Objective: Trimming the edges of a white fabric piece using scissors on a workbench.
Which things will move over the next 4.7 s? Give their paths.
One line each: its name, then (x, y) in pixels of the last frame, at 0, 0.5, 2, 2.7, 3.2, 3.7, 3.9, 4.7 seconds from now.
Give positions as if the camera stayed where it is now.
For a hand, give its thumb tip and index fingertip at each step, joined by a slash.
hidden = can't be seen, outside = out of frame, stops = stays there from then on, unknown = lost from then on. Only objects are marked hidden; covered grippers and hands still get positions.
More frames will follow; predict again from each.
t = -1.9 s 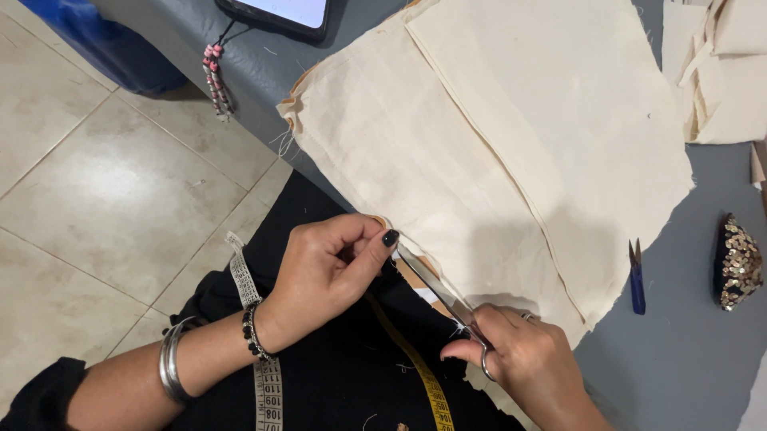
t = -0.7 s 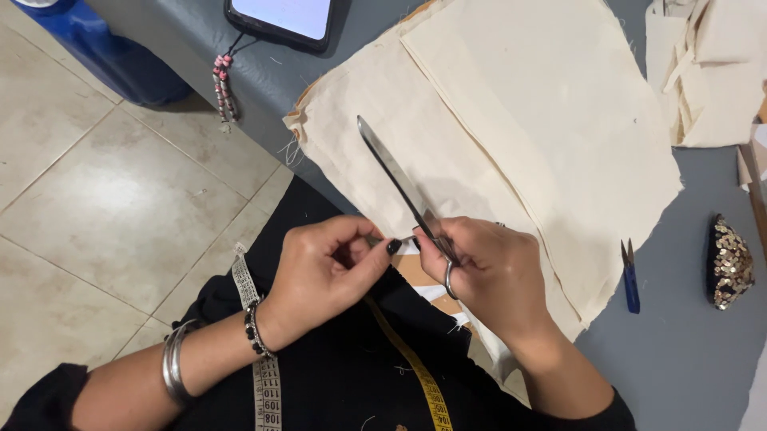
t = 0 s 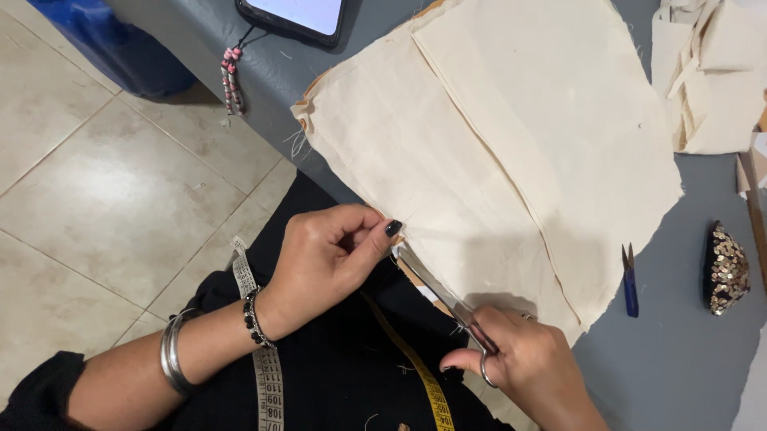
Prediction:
large metal scissors: (459, 311) (456, 306) (426, 208) (450, 316) (451, 310) (456, 309) (471, 337) (409, 213)
left hand: (392, 228)/(386, 245) (391, 226)/(382, 249) (383, 239)/(390, 229) (385, 232)/(392, 232) (382, 235)/(391, 228) (381, 235)/(391, 226) (383, 235)/(392, 226) (375, 244)/(375, 245)
right hand: (443, 369)/(490, 346) (444, 340)/(482, 318) (429, 233)/(434, 232) (437, 367)/(482, 353) (438, 362)/(473, 335) (447, 361)/(471, 334) (460, 399)/(489, 358) (408, 231)/(420, 235)

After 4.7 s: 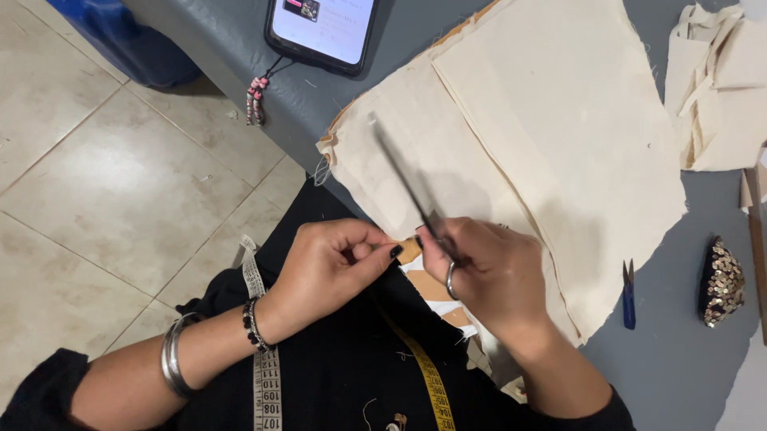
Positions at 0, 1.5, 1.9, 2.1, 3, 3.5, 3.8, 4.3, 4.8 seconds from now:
large metal scissors: (424, 220) (453, 304) (455, 301) (461, 314) (422, 203) (461, 327) (454, 301) (456, 297) (481, 323)
left hand: (389, 249)/(389, 250) (385, 227)/(394, 224) (383, 223)/(393, 222) (384, 224)/(394, 222) (381, 238)/(382, 206) (379, 221)/(394, 220) (380, 222)/(392, 221) (380, 220)/(392, 220) (380, 222)/(395, 213)
right hand: (423, 238)/(434, 243) (440, 365)/(481, 335) (444, 350)/(484, 329) (452, 371)/(495, 348) (421, 219)/(438, 240) (442, 400)/(474, 352) (440, 361)/(478, 325) (444, 345)/(473, 307) (465, 379)/(479, 340)

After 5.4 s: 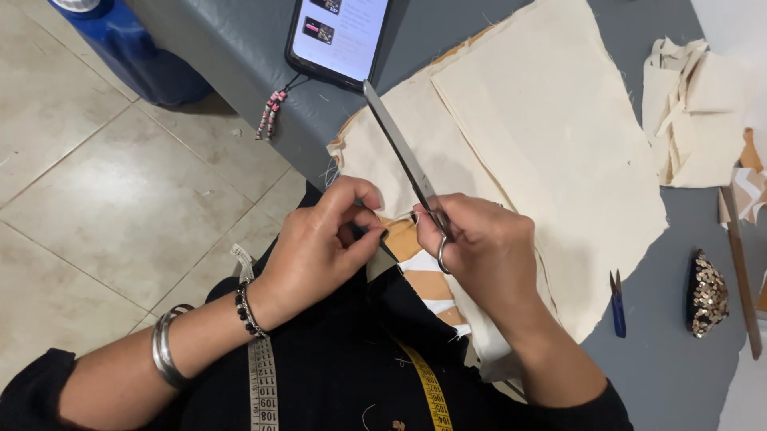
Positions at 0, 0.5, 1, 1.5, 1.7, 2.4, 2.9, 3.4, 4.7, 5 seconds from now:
large metal scissors: (423, 195) (461, 248) (453, 298) (455, 293) (453, 291) (410, 225) (426, 187) (462, 221) (440, 277) (475, 278)
left hand: (377, 235)/(373, 211) (378, 212)/(387, 210) (379, 212)/(389, 211) (381, 213)/(390, 211) (380, 213)/(390, 211) (377, 226)/(353, 213) (370, 228)/(355, 211) (373, 201)/(383, 195) (370, 194)/(381, 192) (369, 202)/(369, 188)
right hand: (424, 206)/(435, 220) (432, 329)/(466, 290) (442, 353)/(469, 318) (443, 344)/(476, 317) (442, 340)/(476, 314) (409, 248)/(418, 220) (424, 205)/(428, 207) (428, 282)/(478, 258) (430, 320)/(474, 306) (449, 336)/(460, 286)

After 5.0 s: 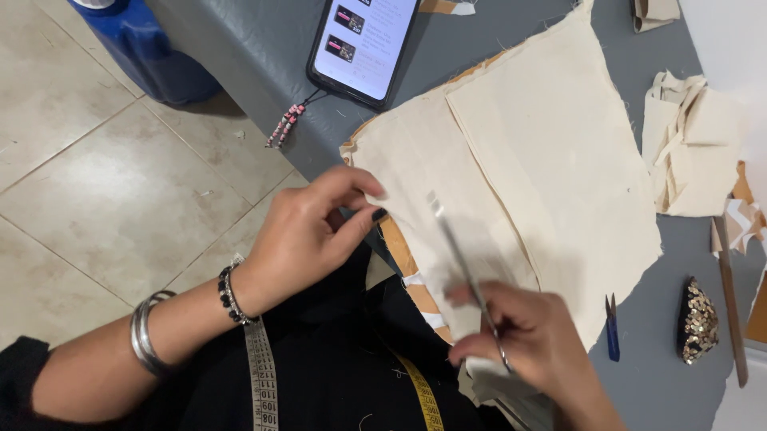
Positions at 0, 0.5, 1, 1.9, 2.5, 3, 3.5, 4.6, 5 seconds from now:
large metal scissors: (475, 291) (396, 191) (411, 180) (432, 280) (456, 292) (391, 183) (406, 168) (429, 264) (432, 263)
left hand: (374, 211)/(375, 198) (364, 215)/(342, 198) (371, 211)/(374, 191) (364, 191)/(374, 187) (361, 190)/(370, 183) (362, 205)/(337, 191) (365, 200)/(373, 180) (359, 177)/(370, 177) (359, 176)/(369, 177)
right hand: (447, 348)/(459, 298) (394, 214)/(398, 207) (405, 211)/(413, 214) (419, 329)/(470, 314) (435, 339)/(459, 311) (396, 198)/(403, 202) (405, 190)/(417, 204) (416, 311)/(465, 295) (421, 305)/(459, 284)

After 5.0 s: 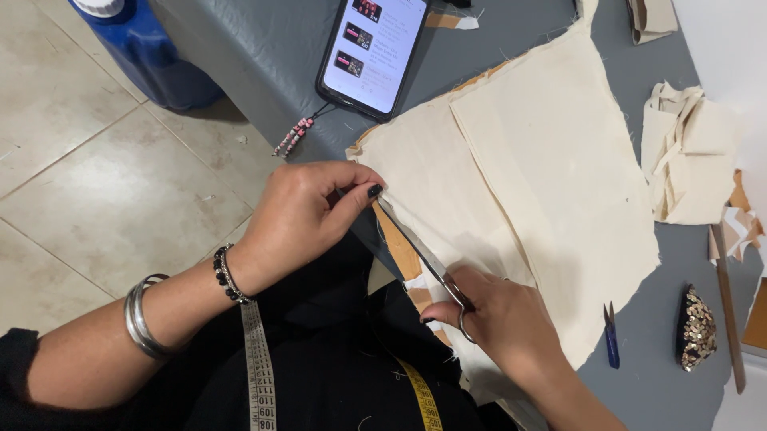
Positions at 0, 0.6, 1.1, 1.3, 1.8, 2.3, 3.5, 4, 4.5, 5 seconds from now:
large metal scissors: (437, 272) (389, 197) (410, 162) (411, 163) (434, 284) (431, 269) (403, 157) (409, 149) (436, 273) (436, 258)
cream fabric piece with orange patterned backing: (511, 213) (521, 213) (542, 213) (557, 214) (555, 215) (547, 214) (546, 219) (550, 218) (541, 227) (536, 235)
left hand: (368, 188)/(378, 188) (368, 206)/(348, 180) (367, 211)/(350, 186) (375, 205)/(372, 170) (375, 180)/(386, 177) (376, 179)/(383, 177) (366, 197)/(344, 170) (364, 192)/(364, 145) (365, 167)/(376, 167) (366, 162)/(372, 168)
right hand: (426, 313)/(464, 293) (387, 219)/(396, 198) (410, 195)/(414, 191) (408, 200)/(415, 201) (419, 358)/(480, 325) (414, 319)/(472, 304) (399, 184)/(408, 182) (406, 186)/(412, 187) (408, 353)/(482, 303) (414, 312)/(480, 294)

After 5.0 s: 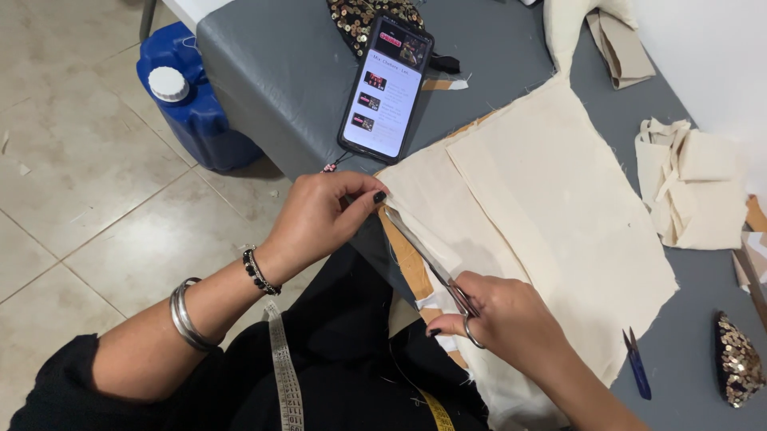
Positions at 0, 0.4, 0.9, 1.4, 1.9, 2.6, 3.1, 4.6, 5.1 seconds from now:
large metal scissors: (443, 278) (447, 275) (398, 204) (402, 172) (439, 215) (445, 267) (452, 267) (441, 176) (451, 263)
cream fabric piece with orange patterned backing: (524, 247) (521, 245) (521, 239) (521, 238) (521, 238) (516, 240) (514, 240) (518, 236) (510, 235)
left hand: (377, 193)/(383, 198) (376, 192)/(383, 197) (369, 211)/(358, 182) (369, 214)/(363, 185) (372, 184)/(383, 179) (377, 179)/(386, 180) (377, 181)/(386, 180) (366, 178)/(381, 171) (367, 172)/(381, 173)
right hand: (427, 329)/(485, 309) (432, 316)/(481, 300) (394, 234)/(405, 205) (402, 204)/(404, 203) (413, 270)/(435, 250) (432, 322)/(480, 308) (440, 315)/(487, 302) (416, 233)/(436, 217) (439, 314)/(491, 298)

